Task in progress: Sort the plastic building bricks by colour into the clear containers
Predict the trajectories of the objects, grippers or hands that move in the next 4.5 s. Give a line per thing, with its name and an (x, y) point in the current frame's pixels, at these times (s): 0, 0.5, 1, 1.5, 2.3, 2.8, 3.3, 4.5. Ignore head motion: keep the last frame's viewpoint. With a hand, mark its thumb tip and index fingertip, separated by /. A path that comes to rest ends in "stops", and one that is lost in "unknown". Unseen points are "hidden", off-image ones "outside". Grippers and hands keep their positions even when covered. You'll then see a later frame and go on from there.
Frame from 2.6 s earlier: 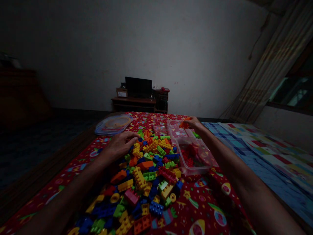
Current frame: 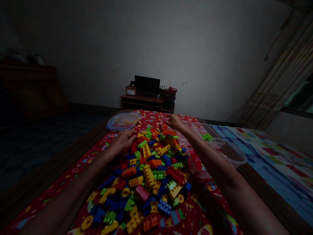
bunch of red bricks: hidden hidden (153, 138) (158, 139) (202, 150) hidden hidden hidden
red brick: hidden hidden hidden hidden hidden hidden (140, 145) (178, 139)
left hand: (136, 136)/(137, 134) (137, 140)/(137, 137) (149, 140)/(149, 139) (159, 142)/(158, 134) (138, 137)/(138, 136) (140, 148)/(141, 145) (135, 144)/(138, 144) (161, 144)/(160, 137)
right hand: (166, 121)/(166, 119) (152, 149)/(146, 148) (167, 144)/(159, 143) (163, 144)/(157, 139) (200, 134)/(198, 133) (173, 149)/(169, 147) (171, 149)/(166, 145) (180, 144)/(177, 140)

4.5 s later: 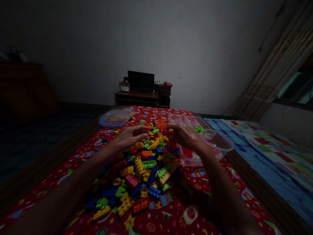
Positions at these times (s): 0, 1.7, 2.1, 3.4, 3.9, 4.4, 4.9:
bunch of yellow bricks: (156, 142) (165, 127) (179, 124) (179, 127) (179, 127) (179, 127) hidden
long yellow brick: (139, 166) (139, 166) (139, 166) (144, 149) (144, 138) (176, 116) hidden
left hand: (149, 136)/(150, 130) (145, 130)/(145, 129) (142, 135)/(145, 133) (140, 150)/(141, 148) (142, 145)/(146, 132) (138, 136)/(140, 129) (135, 155)/(137, 148)
right hand: (169, 136)/(166, 133) (167, 133)/(167, 124) (180, 122)/(182, 117) (161, 133)/(159, 127) (148, 142)/(145, 133) (176, 121)/(176, 116) (164, 124)/(163, 124)

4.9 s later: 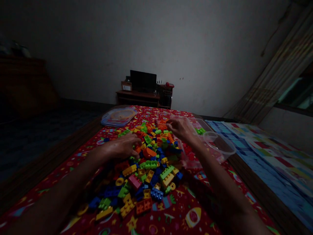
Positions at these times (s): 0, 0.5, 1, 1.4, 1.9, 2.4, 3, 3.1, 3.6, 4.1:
pile of mixed building bricks: (140, 170) (140, 170) (140, 170) (140, 170) (140, 170) (140, 170) (140, 170) (140, 170) (140, 170) (142, 163)
orange brick: (170, 138) (153, 139) (164, 121) hidden hidden hidden hidden hidden hidden hidden
small green brick: hidden hidden hidden hidden hidden (165, 142) (175, 126) (185, 121) (200, 131) hidden
left hand: (137, 156)/(140, 148) (138, 148)/(143, 144) (135, 140)/(140, 138) (130, 137)/(136, 137) (141, 137)/(144, 136) (149, 148)/(152, 146) (147, 147)/(150, 147) (147, 147)/(150, 146) (143, 141)/(146, 140) (125, 147)/(128, 135)
right hand: (167, 125)/(166, 125) (154, 141)/(153, 138) (164, 113)/(166, 114) (144, 142)/(140, 136) (156, 138)/(157, 136) (163, 146)/(165, 144) (174, 129)/(174, 127) (183, 124)/(183, 124) (191, 119)/(190, 118) (134, 223)/(121, 214)

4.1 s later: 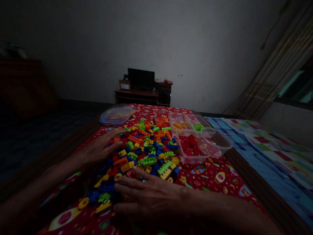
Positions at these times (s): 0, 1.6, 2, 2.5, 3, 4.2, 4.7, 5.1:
bunch of blue bricks: hidden hidden (167, 143) (166, 134) (161, 136) (217, 131) (213, 142) (213, 142)
left hand: (122, 144)/(126, 132) (134, 146)/(135, 147) (159, 166)/(163, 162) (151, 150)/(155, 144) (152, 147)/(152, 142) (141, 130)/(143, 129) (138, 139)/(142, 138) (148, 148)/(150, 146)
right hand: (131, 215)/(119, 206) (172, 143)/(168, 144) (171, 145)/(167, 143) (165, 139)/(164, 135) (159, 140)/(158, 134) (215, 133)/(215, 129) (169, 136)/(167, 140) (156, 149)/(156, 143)

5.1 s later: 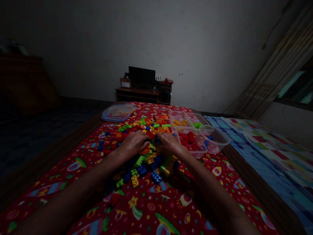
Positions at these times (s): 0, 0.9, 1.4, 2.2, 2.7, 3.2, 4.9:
small blue brick: hidden (157, 140) (160, 133) (153, 136) (174, 123) (211, 138) hidden
left hand: (148, 143)/(150, 142) (143, 146)/(149, 144) (139, 140)/(145, 140) (151, 136)/(151, 137) (151, 140)/(150, 140) (167, 180)/(174, 168) (123, 175)/(129, 169)
right hand: (156, 144)/(156, 139) (159, 146)/(156, 139) (160, 138)/(157, 133) (154, 139)/(149, 134) (172, 126)/(168, 125) (211, 123)/(209, 122) (155, 162)/(151, 156)

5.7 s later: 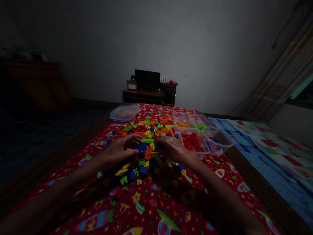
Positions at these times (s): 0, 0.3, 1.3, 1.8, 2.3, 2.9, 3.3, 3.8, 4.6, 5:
long blue brick: (141, 148) (159, 139) (198, 139) (215, 139) stops
long green brick: (148, 140) (148, 140) (148, 140) (148, 140) (148, 140) (148, 140) (148, 140) (150, 142) (158, 127) (201, 117)
left hand: (141, 152)/(143, 142) (157, 141)/(156, 127) (126, 128)/(129, 130) (152, 120)/(155, 122) (157, 119)/(154, 123) (168, 133)/(171, 131) (143, 123)/(142, 125) (149, 146)/(148, 144) (155, 131)/(154, 128) (154, 132)/(155, 131)
right hand: (160, 150)/(157, 147) (160, 144)/(155, 137) (202, 122)/(200, 121) (181, 128)/(178, 127) (180, 131)/(177, 133) (180, 131)/(177, 133) (168, 135)/(164, 130) (160, 137)/(157, 136) (162, 129)/(161, 126) (201, 119)/(202, 117)

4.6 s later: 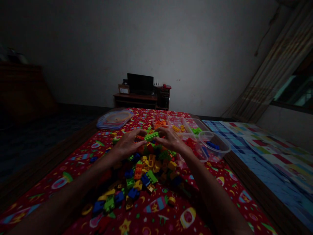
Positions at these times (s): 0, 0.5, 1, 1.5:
long green brick: (151, 136) (197, 122) (196, 131) (196, 131)
left hand: (148, 140)/(147, 136) (147, 141)/(148, 140) (143, 144)/(147, 142) unknown
right hand: (156, 137)/(155, 134) (197, 123)/(198, 121) (161, 146)/(158, 146) (173, 141)/(167, 140)

